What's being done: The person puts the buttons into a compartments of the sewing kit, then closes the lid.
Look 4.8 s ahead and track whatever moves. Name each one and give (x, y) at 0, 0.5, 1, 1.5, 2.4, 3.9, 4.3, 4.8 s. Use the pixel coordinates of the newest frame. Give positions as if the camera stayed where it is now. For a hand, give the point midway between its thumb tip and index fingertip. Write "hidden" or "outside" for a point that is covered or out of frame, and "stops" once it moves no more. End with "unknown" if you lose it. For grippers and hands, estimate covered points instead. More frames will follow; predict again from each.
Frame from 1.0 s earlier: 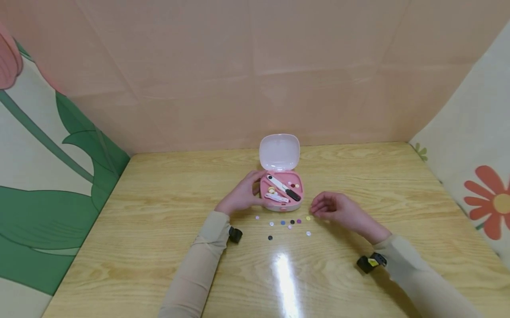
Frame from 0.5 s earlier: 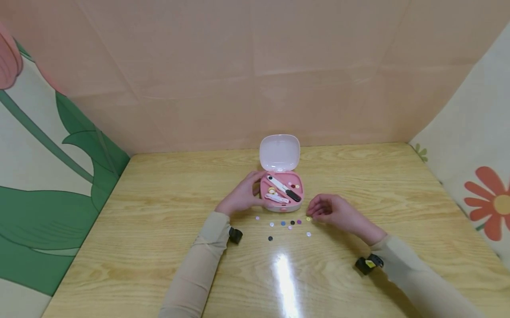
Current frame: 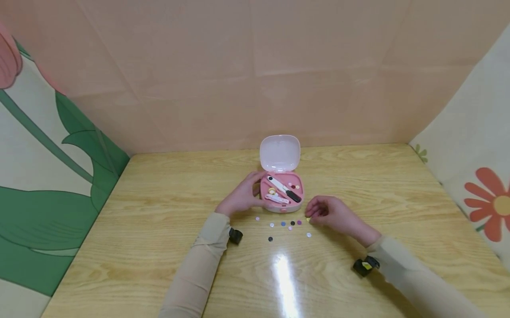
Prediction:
yellow button: (308, 220) (308, 220) (309, 220) (309, 220) (311, 219) (315, 201) (313, 199) (308, 190)
right hand: (319, 218) (317, 217) (319, 218) (319, 217) (321, 217) (326, 197) (325, 195) (319, 186)

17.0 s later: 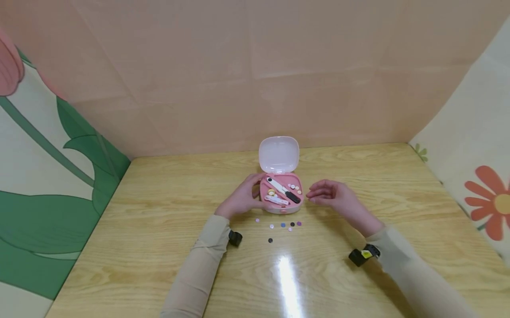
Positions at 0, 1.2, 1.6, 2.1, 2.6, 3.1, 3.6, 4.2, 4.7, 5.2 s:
purple button: (299, 223) (299, 223) (299, 223) (299, 223) (299, 224) (301, 224) (302, 224) (305, 222) (308, 211) (309, 194)
right hand: (320, 195) (312, 221) (309, 222) (309, 222) (310, 223) (311, 224) (312, 223) (315, 219) (318, 207) (319, 190)

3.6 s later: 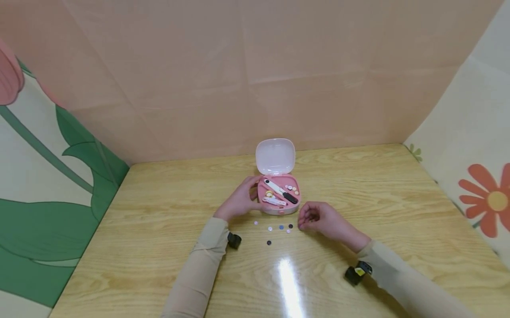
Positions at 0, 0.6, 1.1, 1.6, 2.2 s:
purple button: (300, 226) (303, 223) (306, 213) (307, 196) (298, 184)
right hand: (310, 224) (313, 220) (316, 209) (317, 192) (309, 180)

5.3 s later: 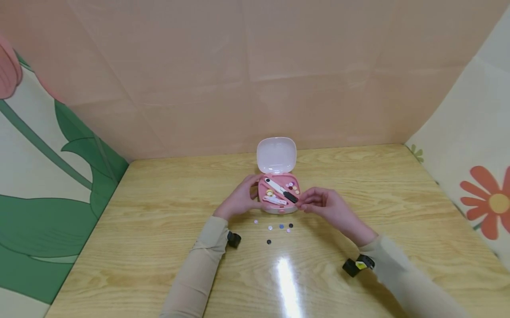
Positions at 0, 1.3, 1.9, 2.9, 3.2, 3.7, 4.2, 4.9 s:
right hand: (311, 204) (304, 223) (302, 224) (303, 225) (304, 225) (306, 225) (309, 223) (309, 222)

